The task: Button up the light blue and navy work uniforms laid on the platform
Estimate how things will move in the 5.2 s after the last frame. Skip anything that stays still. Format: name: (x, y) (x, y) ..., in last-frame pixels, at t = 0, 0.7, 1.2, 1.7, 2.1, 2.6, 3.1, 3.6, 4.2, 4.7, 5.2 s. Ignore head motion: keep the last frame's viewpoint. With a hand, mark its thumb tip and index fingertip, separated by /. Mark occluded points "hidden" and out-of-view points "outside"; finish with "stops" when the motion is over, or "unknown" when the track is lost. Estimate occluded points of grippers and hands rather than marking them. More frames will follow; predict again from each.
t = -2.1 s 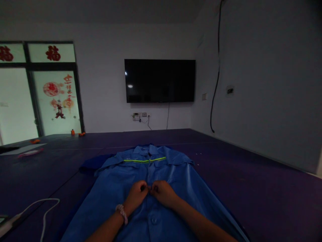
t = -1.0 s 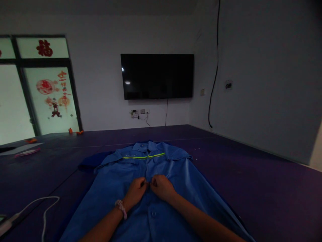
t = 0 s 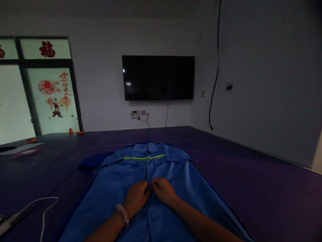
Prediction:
left hand: (149, 190)/(148, 193) (149, 190)/(148, 194) (149, 190)/(148, 194) (150, 191)/(148, 193) (150, 191)/(148, 195) (152, 193)/(150, 200) (153, 197)/(152, 202) (155, 200)/(153, 205) (150, 188)/(148, 191) stops

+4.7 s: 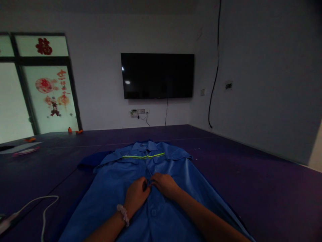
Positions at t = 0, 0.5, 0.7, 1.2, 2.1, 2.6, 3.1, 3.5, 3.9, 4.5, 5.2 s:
light blue work shirt with neon stripe: (149, 185) (149, 185) (149, 185) (149, 185) (149, 185) (150, 185) (150, 185) (151, 185) (153, 189) (152, 202) (150, 201)
left hand: (149, 186)/(148, 188) (150, 184)/(148, 188) (150, 185)/(149, 188) (149, 185)/(148, 189) (148, 187)/(148, 190) (149, 188)/(149, 193) (151, 193)/(150, 200) (158, 198)/(155, 206) (158, 210)/(152, 219) (153, 219)/(151, 222) (154, 217)/(151, 218)
right hand: (153, 184)/(150, 182) (152, 183)/(150, 181) (152, 183)/(150, 181) (152, 183)/(150, 182) (152, 184)/(151, 182) (153, 183)/(152, 183) (154, 182)/(152, 183) (157, 178)/(154, 179) (158, 178)/(155, 176) (155, 215)/(159, 217) (156, 220)/(158, 221)

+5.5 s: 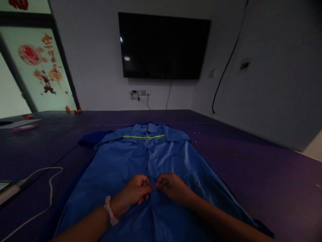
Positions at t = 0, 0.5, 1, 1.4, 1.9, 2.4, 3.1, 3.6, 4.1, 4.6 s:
left hand: (153, 189)/(150, 189) (153, 188)/(151, 189) (155, 189)/(151, 190) (150, 187)/(153, 190) (151, 191)/(153, 190) (153, 193)/(153, 190) (156, 192)/(152, 194) (157, 195)/(152, 196) (156, 198)/(152, 196) (151, 193)/(151, 196)
right hand: (155, 188)/(157, 189) (156, 189)/(158, 190) (158, 188)/(159, 192) (157, 187)/(159, 192) (157, 187)/(157, 189) (158, 188)/(157, 191) (153, 190)/(157, 192) (161, 193)/(157, 192) stops

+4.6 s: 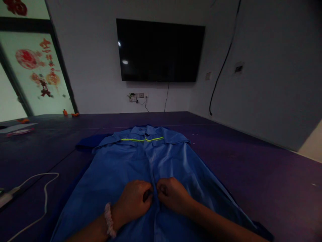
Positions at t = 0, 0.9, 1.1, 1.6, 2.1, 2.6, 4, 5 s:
left hand: (150, 197)/(150, 200) (152, 196)/(157, 189) (152, 195)/(156, 188) (152, 193)/(155, 190) (152, 193)/(155, 190) (153, 193)/(155, 190) (152, 192)/(154, 191) (153, 200)/(150, 196)
right hand: (162, 195)/(157, 195) (158, 199)/(158, 196) (158, 199)/(157, 195) (159, 199)/(156, 194) (157, 199)/(156, 194) (156, 199)/(155, 195) (158, 199)/(156, 194) (158, 198)/(156, 188)

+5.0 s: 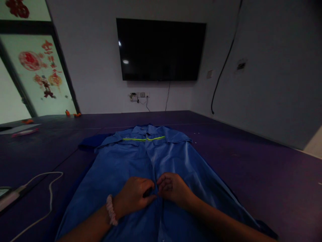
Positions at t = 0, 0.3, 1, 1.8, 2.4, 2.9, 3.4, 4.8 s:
left hand: (155, 199)/(153, 194) (155, 199)/(153, 194) (163, 197)/(152, 200) (150, 192)/(149, 196) (152, 191)/(155, 195) (151, 195)/(147, 203) (153, 195)/(155, 198) (153, 193)/(156, 199)

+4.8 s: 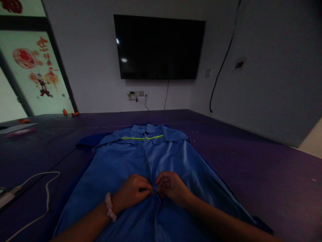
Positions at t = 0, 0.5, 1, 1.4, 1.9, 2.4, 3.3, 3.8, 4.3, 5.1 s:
left hand: (152, 192)/(154, 198) (153, 194)/(154, 197) (153, 198)/(153, 195) (153, 197)/(152, 195) (153, 196)/(152, 195) (152, 196)/(152, 196) (149, 195)/(150, 199) (151, 193)/(150, 199) (154, 196)/(151, 198) (151, 194)/(149, 198)

